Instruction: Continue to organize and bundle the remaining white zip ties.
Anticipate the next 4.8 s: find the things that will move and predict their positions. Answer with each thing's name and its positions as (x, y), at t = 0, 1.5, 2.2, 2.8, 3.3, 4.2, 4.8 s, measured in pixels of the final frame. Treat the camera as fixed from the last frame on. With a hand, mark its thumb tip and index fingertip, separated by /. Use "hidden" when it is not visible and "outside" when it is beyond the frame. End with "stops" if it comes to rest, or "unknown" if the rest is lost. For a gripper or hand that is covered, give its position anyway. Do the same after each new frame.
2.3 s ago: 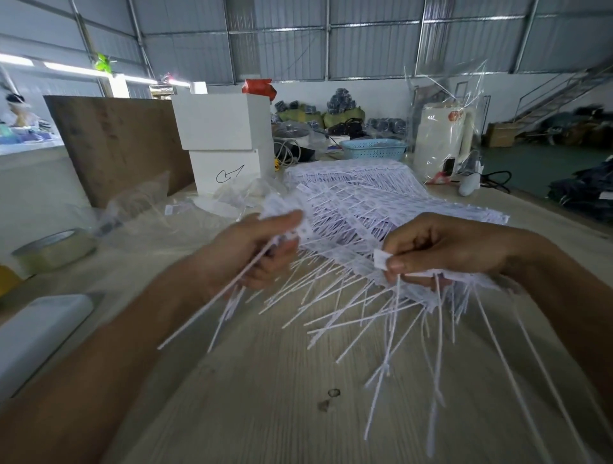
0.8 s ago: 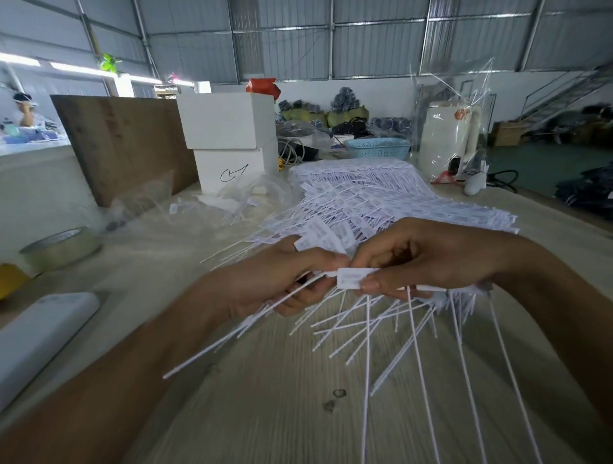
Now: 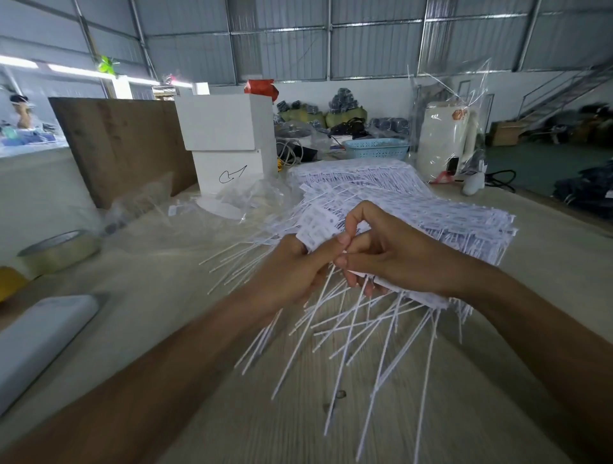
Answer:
bundle of white tag zip ties: (311, 239) (296, 231) (296, 236) (303, 260) (295, 240) (279, 241) (238, 217)
strip of white tag zip ties: (383, 282) (393, 267) (356, 249) (396, 285) (349, 243) (400, 193) (436, 159)
left hand: (347, 229)/(338, 270) (326, 215)/(321, 251) (329, 230)/(327, 251) (338, 275)/(314, 294) (330, 210)/(340, 259) (319, 235)/(308, 260) (281, 185)/(303, 214)
right hand: (339, 261)/(349, 241) (379, 257)/(357, 255) (342, 249)/(345, 264) (383, 278)/(372, 292) (343, 241)/(356, 231) (367, 222)/(368, 224) (434, 166)/(419, 150)

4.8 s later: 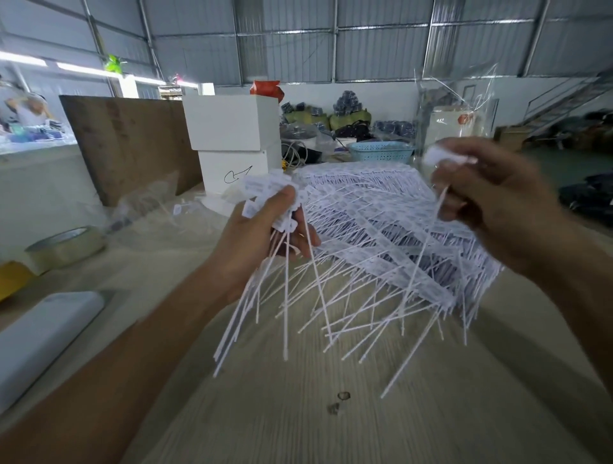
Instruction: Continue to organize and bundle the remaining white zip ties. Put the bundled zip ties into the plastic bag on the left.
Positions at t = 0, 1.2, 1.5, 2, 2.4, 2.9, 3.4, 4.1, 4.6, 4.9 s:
bundle of white tag zip ties: (271, 215) (141, 240) (173, 239) (213, 196) (228, 206) (228, 206) (228, 206) (228, 206) hidden hidden
strip of white tag zip ties: hidden hidden hidden hidden hidden hidden hidden (424, 204) (471, 156) (459, 154)
clear plastic bag: (187, 216) (187, 216) (171, 210) (161, 194) (180, 181) (161, 188) (213, 214) stops
left hand: (291, 185)/(312, 215) (152, 209)/(161, 231) (200, 209)/(207, 231) (227, 182)/(236, 197) unknown
right hand: (443, 169)/(429, 154) (249, 231)/(235, 214) (230, 160)/(237, 164) (196, 135)/(206, 140) (209, 133)/(215, 138) (214, 151)/(209, 149) (383, 255)/(375, 232) (449, 213)/(447, 206) (489, 192)/(488, 180) (510, 192)/(495, 175)

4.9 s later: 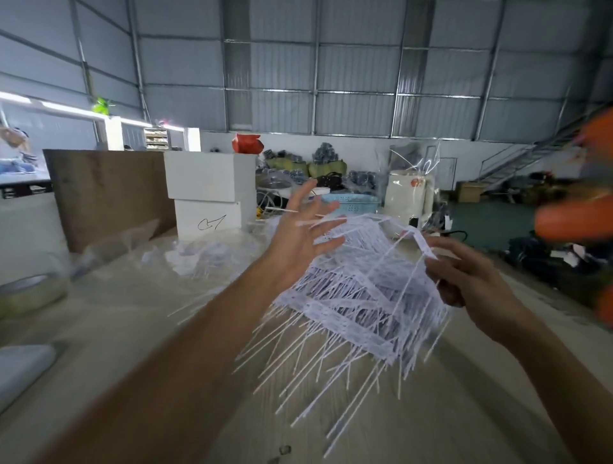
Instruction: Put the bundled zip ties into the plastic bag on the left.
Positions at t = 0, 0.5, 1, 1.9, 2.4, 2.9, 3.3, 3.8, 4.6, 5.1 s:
strip of white tag zip ties: (393, 226) (294, 348) (257, 320) (246, 344) (258, 337) (253, 337) (249, 342) (247, 340) (262, 337) (251, 342)
bundle of white tag zip ties: hidden hidden hidden (395, 283) (377, 328) (390, 325) (382, 313) (400, 277) (375, 293) (364, 302)
left hand: (327, 201)/(323, 187) (240, 215)/(252, 207) (330, 310)/(331, 302) (344, 327)/(350, 321) (353, 329)/(348, 305) (326, 320)/(336, 317) (338, 326)/(339, 320) (337, 336)/(344, 323) (337, 331)/(335, 303) (327, 319)/(328, 313)
right hand: (431, 260)/(422, 244) (391, 337)/(371, 327) (366, 326)/(363, 324) (393, 279)/(382, 277) (350, 313)/(346, 325) (358, 316)/(355, 314) (360, 314)/(348, 294) (393, 286)/(416, 302) (359, 303)/(363, 326) (349, 304)/(353, 333)

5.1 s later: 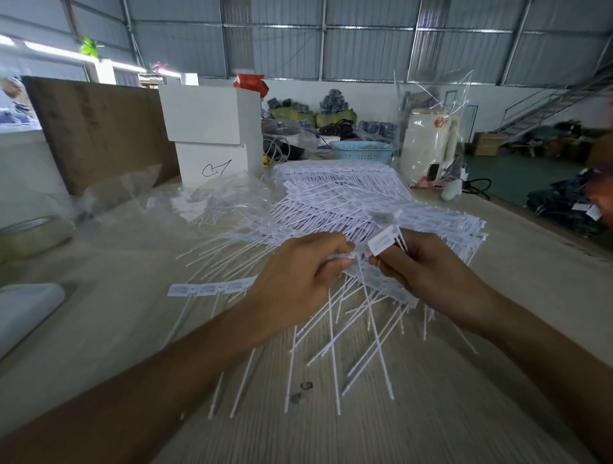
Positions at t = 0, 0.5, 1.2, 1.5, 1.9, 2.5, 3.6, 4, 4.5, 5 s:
strip of white tag zip ties: (263, 280) (267, 281) (276, 275) (281, 272) (280, 274) (285, 262) (315, 263) (326, 258) (315, 253) (314, 253)
bundle of white tag zip ties: (391, 237) (394, 243) (386, 237) (389, 237) (378, 245) (400, 226) (392, 249) (406, 228) (436, 221) (420, 229)
left hand: (346, 257)/(347, 252) (356, 272)/(356, 261) (362, 264)/(358, 241) (347, 266)/(347, 252) (342, 259)/(343, 266) (349, 267)/(361, 247) (339, 254)/(353, 246) (347, 262)/(357, 244) (349, 256)/(354, 232) (352, 257)/(341, 248)
right hand: (372, 241)/(377, 270) (388, 251)/(396, 270) (365, 245)/(367, 273) (365, 248)/(380, 273) (371, 259)/(378, 268) (387, 234)/(388, 247) (368, 254)/(386, 284) (380, 239)/(403, 276) (406, 206)/(417, 258) (370, 232)/(360, 261)

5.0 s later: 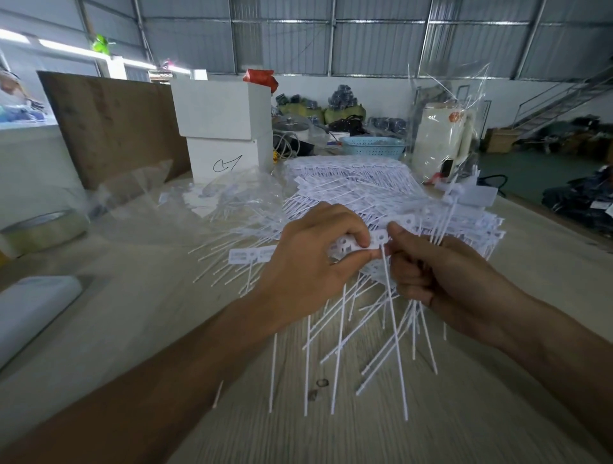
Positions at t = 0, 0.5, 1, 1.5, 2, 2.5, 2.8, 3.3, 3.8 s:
strip of white tag zip ties: (330, 249) (342, 239) (339, 256) (342, 266) (342, 251) (349, 263) (352, 250) (350, 260) (357, 256)
bundle of white tag zip ties: (443, 225) (447, 218) (442, 227) (448, 229) (451, 222) (407, 246) (425, 230) (419, 232) (409, 235)
left hand: (370, 253)/(358, 244) (354, 253)/(371, 219) (357, 240)/(369, 229) (359, 252)/(376, 254) (369, 266)/(364, 240) (383, 275)/(366, 242) (356, 258)/(365, 234) (352, 248)/(358, 256) (379, 270)/(369, 242)
right hand: (390, 228)/(379, 257) (401, 219)/(404, 254) (397, 229)/(392, 266) (408, 221)/(427, 265) (418, 223)/(412, 238) (367, 262)/(393, 278) (385, 241)/(412, 263) (392, 248)/(417, 276) (387, 235)/(374, 272)

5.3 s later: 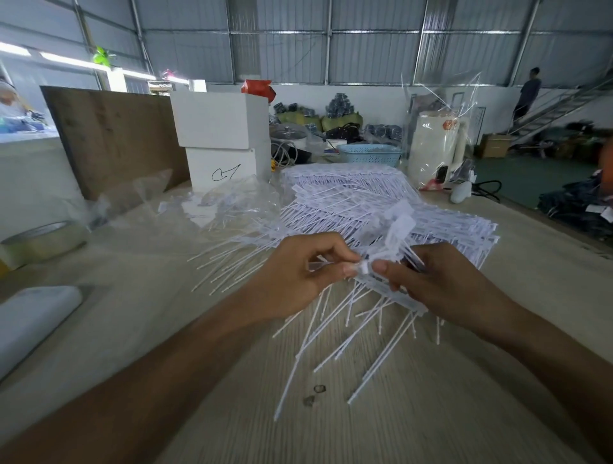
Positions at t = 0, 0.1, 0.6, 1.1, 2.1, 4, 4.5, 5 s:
strip of white tag zip ties: (345, 268) (345, 268) (339, 261) (359, 253) hidden hidden hidden hidden
bundle of white tag zip ties: (400, 244) (398, 242) (407, 237) (412, 233) (431, 225) (343, 223) (200, 212) (217, 203)
clear plastic bag: (188, 209) (188, 209) (188, 209) (188, 209) (188, 209) (184, 204) (170, 183) (167, 193)
left hand: (352, 268)/(352, 264) (351, 267)/(354, 266) (368, 269)/(357, 252) (368, 262)/(370, 236) (344, 243)/(353, 252) (196, 228)/(188, 213) (203, 139)/(202, 147) (209, 163)/(203, 168)
right hand: (376, 263)/(403, 292) (382, 249)/(404, 288) (381, 239)/(384, 280) (383, 241)/(396, 271) (408, 220)/(411, 258) (321, 233)/(350, 260) (204, 212)/(195, 206) (185, 224)/(192, 222)

